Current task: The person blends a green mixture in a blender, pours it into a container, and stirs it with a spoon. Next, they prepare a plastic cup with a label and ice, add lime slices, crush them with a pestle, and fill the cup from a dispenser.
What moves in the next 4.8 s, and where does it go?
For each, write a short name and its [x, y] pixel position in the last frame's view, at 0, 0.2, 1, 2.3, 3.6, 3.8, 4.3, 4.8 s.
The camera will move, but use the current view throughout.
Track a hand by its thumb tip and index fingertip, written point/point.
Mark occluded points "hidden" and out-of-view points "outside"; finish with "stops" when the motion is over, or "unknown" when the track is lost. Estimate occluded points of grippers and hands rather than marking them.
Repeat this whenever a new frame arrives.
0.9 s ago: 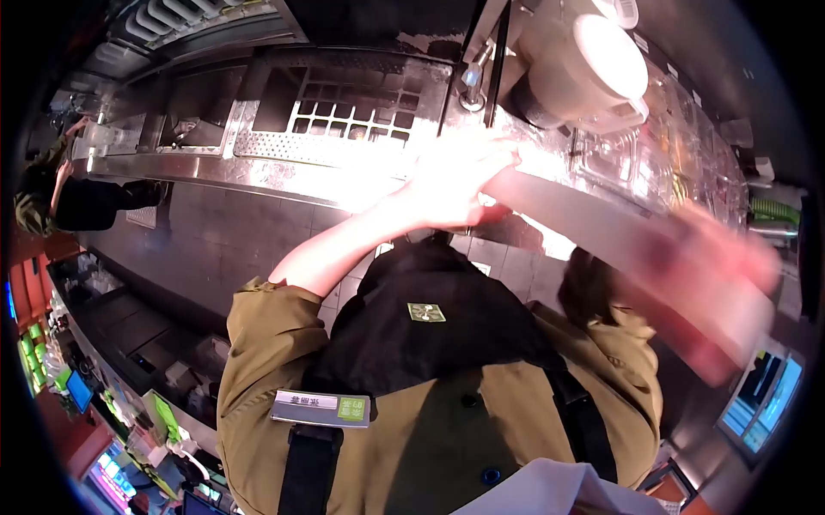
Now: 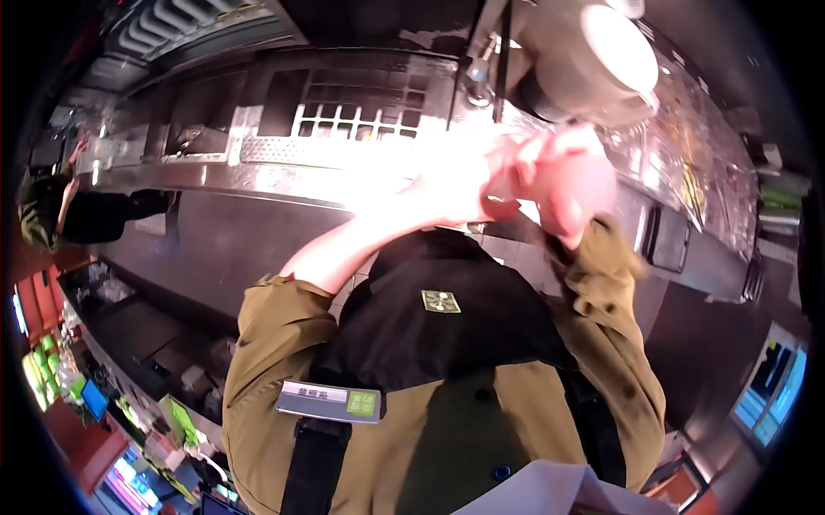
long white plastic pestle: [554, 184] [606, 219] [625, 226] [625, 210] [671, 243] [698, 217] [484, 125] [484, 125]
clear plastic cup with lime slices: hidden hidden hidden [499, 190] [507, 185] [492, 171] [389, 107] [349, 7]
left hand: [515, 209]/[527, 164] [515, 202]/[525, 160] [514, 201]/[532, 147] [515, 195]/[530, 150] [524, 215]/[534, 126] [505, 226]/[480, 119] [385, 69]/[319, 45] outside
right hand: [630, 201]/[599, 183] [699, 171]/[691, 188] [543, 208]/[532, 178] [525, 193]/[544, 147] [714, 297]/[725, 248] [709, 267]/[728, 222] [478, 204]/[464, 195] [345, 65]/[327, 42]

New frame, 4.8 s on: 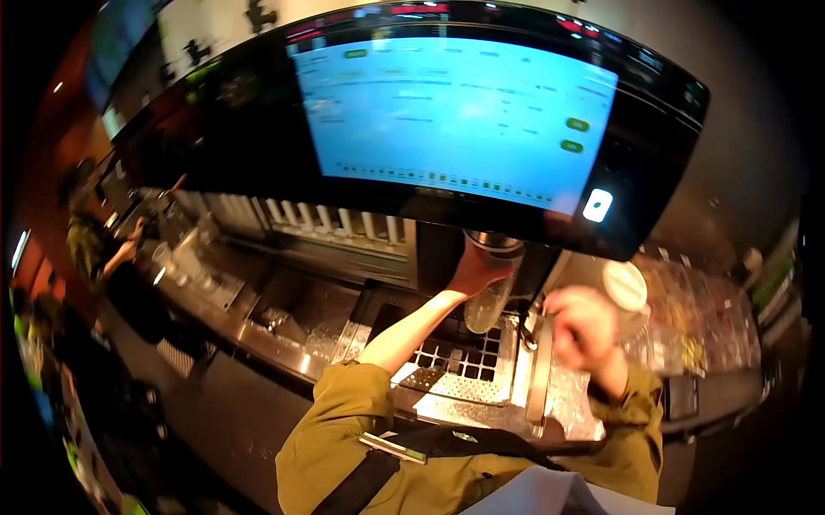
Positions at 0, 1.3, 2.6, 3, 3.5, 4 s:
clear plastic cup with lime slices: [490, 283] [486, 278] [480, 295] stops
left hand: [510, 267]/[493, 222] [502, 276]/[484, 230] [497, 300]/[452, 269] [496, 299]/[451, 271] [498, 297]/[452, 270] [493, 313]/[457, 272]
right hand: [556, 332]/[559, 325] [527, 392]/[524, 388] [529, 399]/[526, 397] [532, 403]/[528, 402] [535, 408]/[531, 407] [537, 411]/[533, 408]

